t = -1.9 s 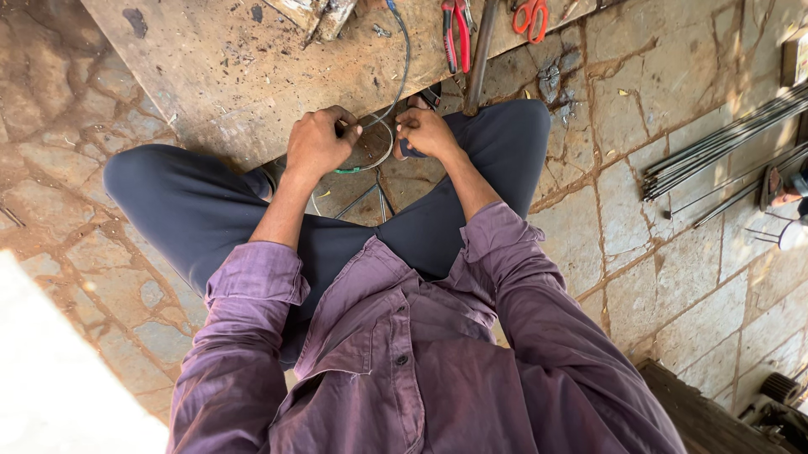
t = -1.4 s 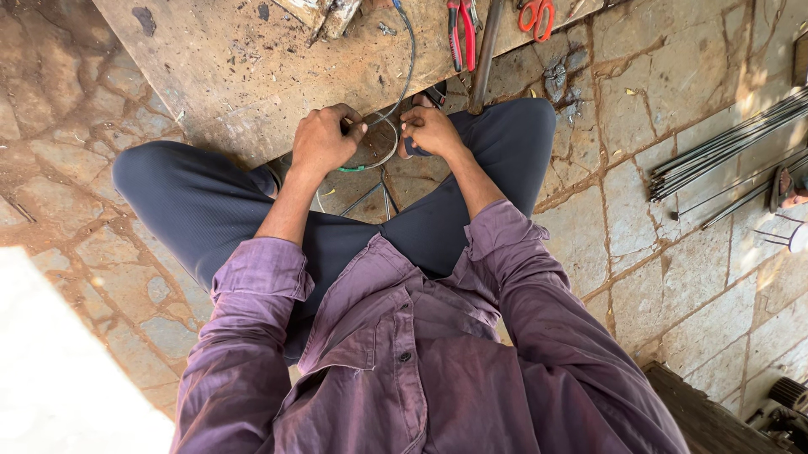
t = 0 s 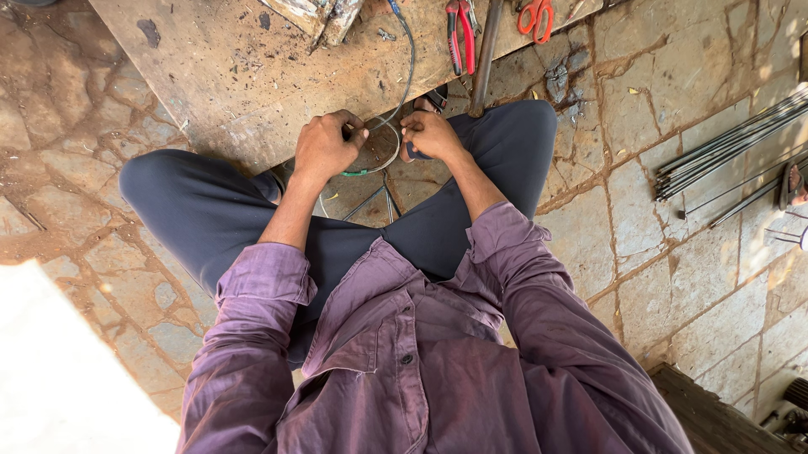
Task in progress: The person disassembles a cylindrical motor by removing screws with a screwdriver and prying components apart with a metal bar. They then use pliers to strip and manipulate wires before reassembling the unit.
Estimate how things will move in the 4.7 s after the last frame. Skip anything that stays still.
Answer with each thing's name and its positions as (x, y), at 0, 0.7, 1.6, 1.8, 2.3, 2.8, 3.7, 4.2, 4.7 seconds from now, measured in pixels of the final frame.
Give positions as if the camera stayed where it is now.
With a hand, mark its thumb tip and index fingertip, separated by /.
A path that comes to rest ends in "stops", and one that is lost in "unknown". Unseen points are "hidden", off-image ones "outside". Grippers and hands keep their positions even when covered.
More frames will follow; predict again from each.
left hand: (364, 134)/(358, 128) (366, 135)/(359, 128) (366, 134)/(359, 127) (367, 135)/(360, 128) (366, 134)/(359, 129) (367, 135)/(361, 131) (373, 117)/(374, 111) (374, 118)/(372, 117) (384, 124)/(386, 126)
right hand: (406, 133)/(403, 124) (406, 132)/(403, 124) (404, 132)/(402, 125) (404, 132)/(402, 125) (406, 131)/(403, 124) (405, 81)/(408, 78) (391, 117)/(394, 110) (402, 132)/(400, 115) (398, 125)/(390, 120)

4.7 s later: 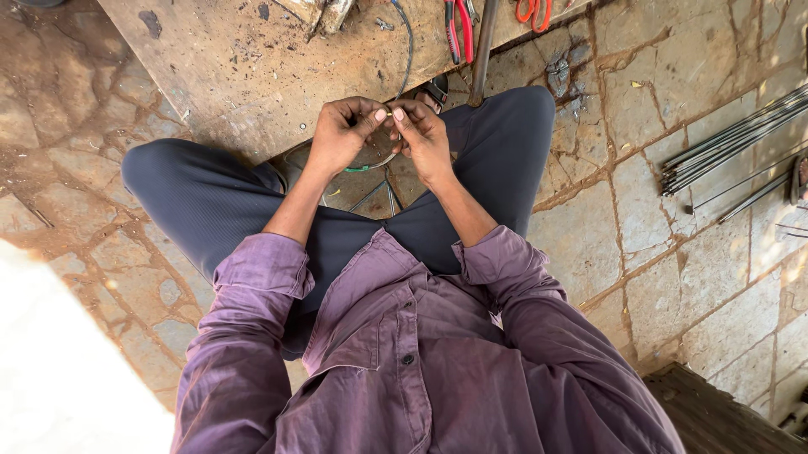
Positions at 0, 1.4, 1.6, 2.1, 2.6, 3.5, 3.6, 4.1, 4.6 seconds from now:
small yellow wire sleeve: (389, 115) (389, 113) (389, 111) (394, 117) (398, 120) (401, 127) stops
left hand: (384, 113)/(386, 115) (385, 111)/(393, 111) (384, 111)/(393, 111) (390, 117)/(396, 116) (392, 121)/(390, 117) (396, 126)/(397, 123) stops
right hand: (398, 114)/(390, 109) (395, 119)/(391, 108) (399, 120)/(393, 107) (421, 127)/(418, 111) (412, 128)/(411, 119) (407, 132)/(401, 129) (408, 131)/(403, 127) stops

